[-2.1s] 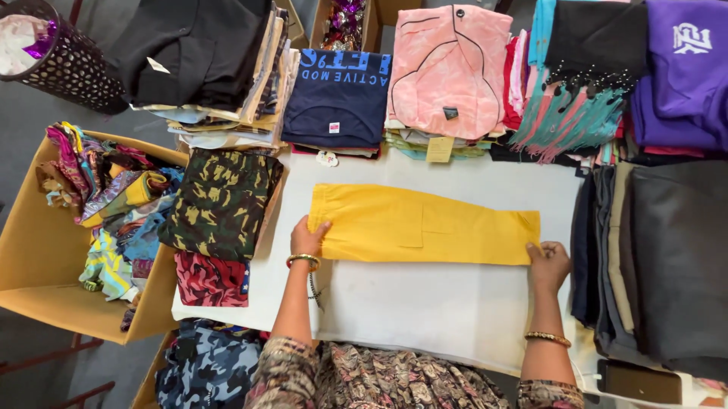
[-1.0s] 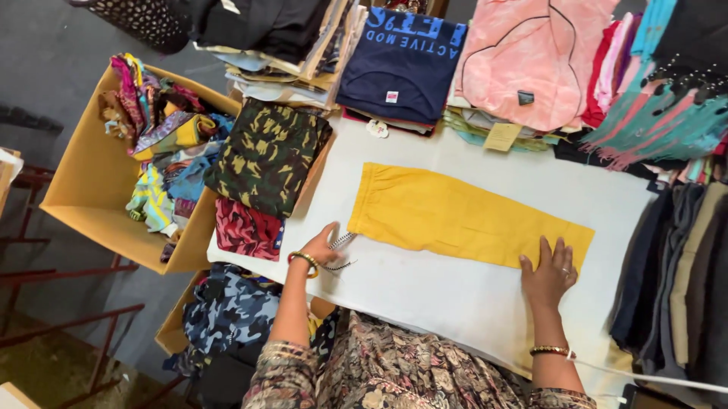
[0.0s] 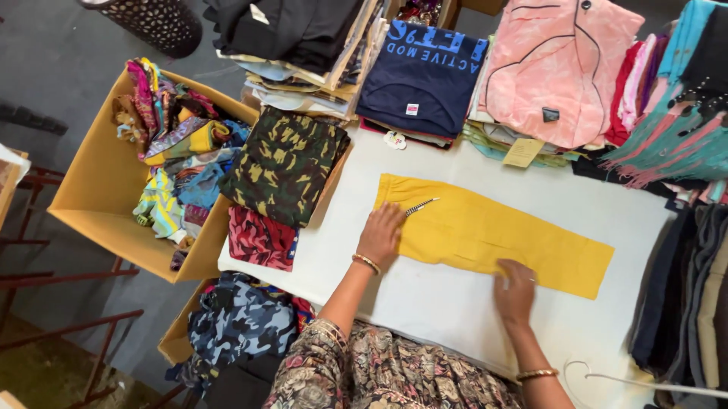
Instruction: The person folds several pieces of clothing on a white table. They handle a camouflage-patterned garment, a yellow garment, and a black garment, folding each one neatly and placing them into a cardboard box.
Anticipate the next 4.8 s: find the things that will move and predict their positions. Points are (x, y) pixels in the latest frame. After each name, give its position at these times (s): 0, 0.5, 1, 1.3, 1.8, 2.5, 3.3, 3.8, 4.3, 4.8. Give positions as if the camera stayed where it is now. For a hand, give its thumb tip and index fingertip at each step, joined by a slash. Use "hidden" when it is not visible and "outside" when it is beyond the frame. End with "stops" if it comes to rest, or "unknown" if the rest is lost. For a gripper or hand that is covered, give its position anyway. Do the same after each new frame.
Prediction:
yellow pants: (489, 233) (486, 233) (449, 226) (450, 226) (449, 225) (426, 219) (418, 208) (418, 208) (412, 214) (455, 229)
left hand: (398, 228)/(399, 209) (410, 237)/(405, 206) (472, 238)/(468, 227) (476, 243)/(476, 211) (484, 265)/(488, 229) (405, 215)/(399, 203) (411, 213)/(415, 195) (412, 208)/(412, 180) (398, 199)/(396, 175) (423, 239)/(408, 224)
right hand: (497, 274)/(500, 262) (572, 268)/(608, 267) (482, 259)/(492, 249) (487, 263)/(497, 247) (504, 260)/(521, 245) (410, 264)/(417, 238) (423, 236)/(420, 215) (420, 226)/(428, 199) (425, 245)/(450, 221) (492, 220)/(508, 203)

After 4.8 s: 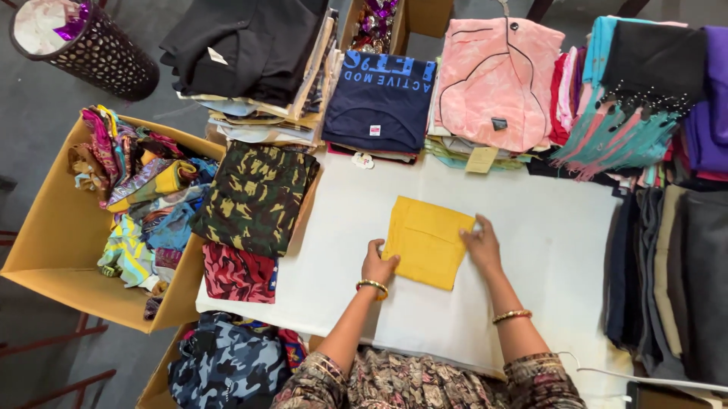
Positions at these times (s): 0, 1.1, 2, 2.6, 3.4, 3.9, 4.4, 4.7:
yellow pants: (428, 242) (427, 250) (438, 236) (422, 254) (424, 253) (407, 257) (403, 249) (341, 266)
left hand: (399, 256)/(383, 242) (420, 260)/(410, 230) (430, 258)/(445, 234) (388, 266)/(379, 245) (400, 253)/(382, 247) (382, 264)/(382, 251) (377, 263)/(375, 251) (318, 280)/(314, 261)
right hand: (462, 231)/(474, 214) (447, 253)/(459, 227) (467, 277)/(484, 254) (456, 275)/(466, 256) (449, 267)/(456, 258) (439, 265)/(441, 261) (440, 258)/(448, 247) (438, 262)/(449, 246)

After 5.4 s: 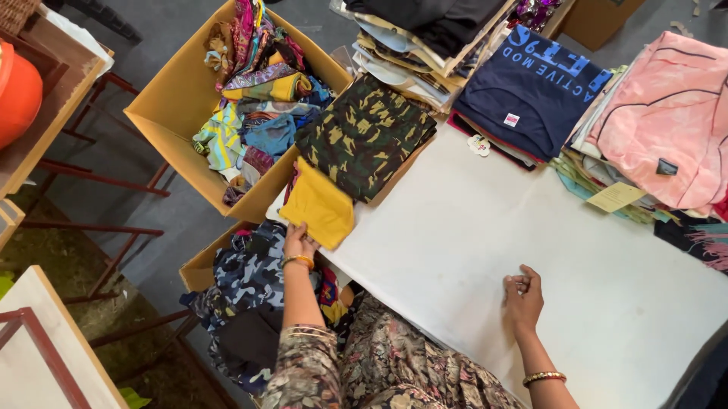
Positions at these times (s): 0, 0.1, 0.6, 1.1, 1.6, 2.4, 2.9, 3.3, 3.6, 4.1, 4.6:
black drawstring pants: (250, 339) (250, 339) (250, 339) (250, 339) (250, 339) (250, 339) (250, 339) (250, 339) (250, 339) (280, 347) (267, 306)
left hand: (304, 223)/(299, 213) (307, 222)/(301, 211) (299, 223)/(297, 219) (307, 208)/(301, 205) (302, 224)/(291, 218) (341, 211)/(328, 187) (355, 202)/(333, 180) (332, 216)/(310, 195) (275, 292)/(254, 286) (259, 327)/(254, 314) (214, 319)/(222, 291)
right hand: (507, 278)/(520, 267) (508, 278)/(521, 267) (505, 278)/(516, 268) (507, 278)/(517, 268) (506, 278)/(516, 267) (507, 276)/(513, 267) (507, 275)/(512, 268) (507, 274)/(512, 270) (505, 282)/(509, 277) (503, 295)/(503, 287) (511, 321)/(512, 314)

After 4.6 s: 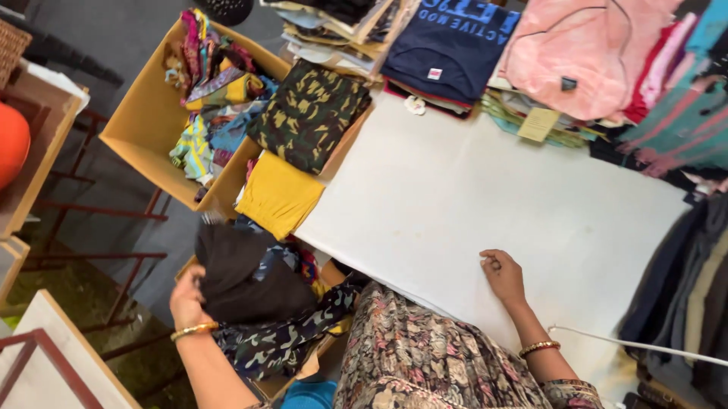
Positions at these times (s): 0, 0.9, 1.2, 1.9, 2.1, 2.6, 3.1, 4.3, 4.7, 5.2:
black drawstring pants: (248, 278) (433, 208) (427, 208) (457, 213) (460, 215) (457, 215) (458, 214) (451, 217) (492, 165) (508, 178)
left hand: (206, 298)/(209, 273) (421, 248)/(396, 210) (377, 250)/(392, 218) (368, 202)/(353, 184) (372, 205)/(362, 192) (364, 198)/(361, 188) (355, 177)/(356, 177) (358, 197)/(357, 196) (377, 126)/(377, 130) (382, 150)/(377, 162)
right hand: (483, 261)/(483, 254) (478, 255)/(486, 237) (476, 212)/(455, 177) (564, 286)/(569, 269) (557, 256)/(588, 239) (598, 253)/(603, 245) (595, 262)/(598, 257) (542, 264)/(555, 264) (618, 213)/(618, 210) (630, 252)/(637, 245)

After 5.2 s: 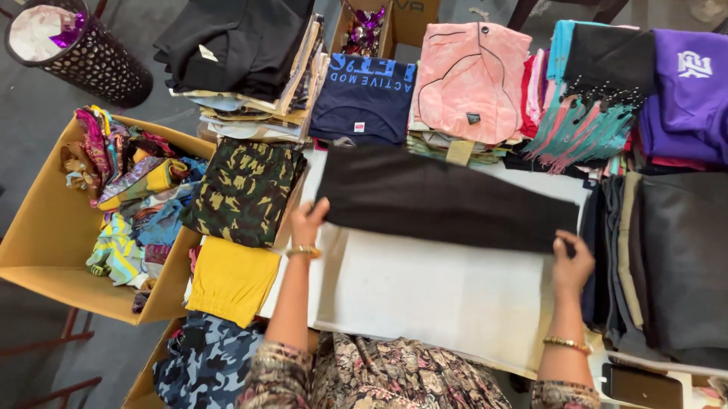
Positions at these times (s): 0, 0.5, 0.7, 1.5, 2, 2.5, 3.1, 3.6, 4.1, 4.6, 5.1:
black drawstring pants: (444, 201) (440, 240) (449, 236) (437, 238) (437, 238) (437, 238) (431, 241) (432, 241) (441, 242) (441, 245) (431, 242)
left hand: (326, 201)/(323, 212) (343, 226)/(337, 218) (359, 193)/(344, 180) (311, 193)/(306, 184) (368, 255)/(380, 244) (380, 237)/(370, 207) (376, 236)/(367, 212) (387, 253)/(386, 226) (342, 202)/(330, 196) (345, 209)/(327, 193) (347, 207)/(326, 192)
right hand: (556, 240)/(559, 233) (524, 263)/(537, 250) (479, 269)/(499, 242) (476, 278)/(495, 243) (474, 278)/(493, 243) (471, 278)/(490, 244) (529, 248)/(550, 241) (525, 246)/(543, 242) (537, 249)/(548, 248) (535, 250)/(551, 243) (528, 247)/(547, 238)

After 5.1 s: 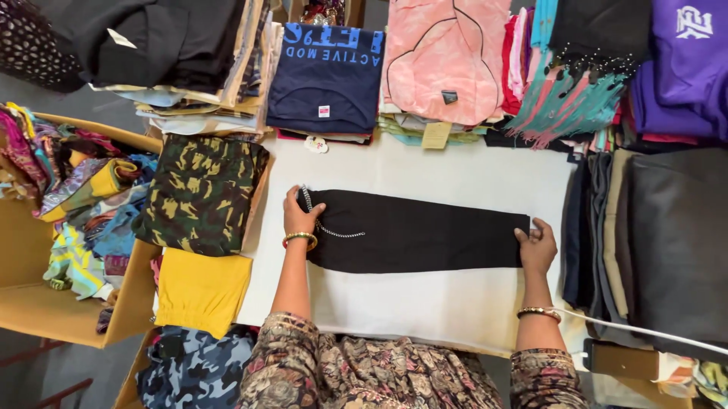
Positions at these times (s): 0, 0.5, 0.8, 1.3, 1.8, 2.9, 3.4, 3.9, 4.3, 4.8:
black drawstring pants: (415, 233) (410, 233) (380, 231) (383, 230) (383, 230) (383, 230) (394, 230) (395, 231) (416, 232) (392, 231)
left hand: (322, 205)/(298, 190) (369, 237)/(358, 213) (403, 222)/(407, 216) (432, 246)/(428, 219) (416, 241)/(421, 217) (417, 242)/(419, 214) (315, 233)/(324, 210) (334, 234)/(341, 223) (360, 242)/(359, 225) (366, 225)/(369, 219)
right hand: (516, 230)/(535, 219) (506, 235)/(520, 234) (417, 248)/(426, 234) (444, 248)/(449, 233) (426, 246)/(436, 221) (433, 235)/(446, 207) (446, 245)/(469, 219) (453, 241)/(474, 221) (477, 235)/(488, 232) (413, 235)/(428, 219)

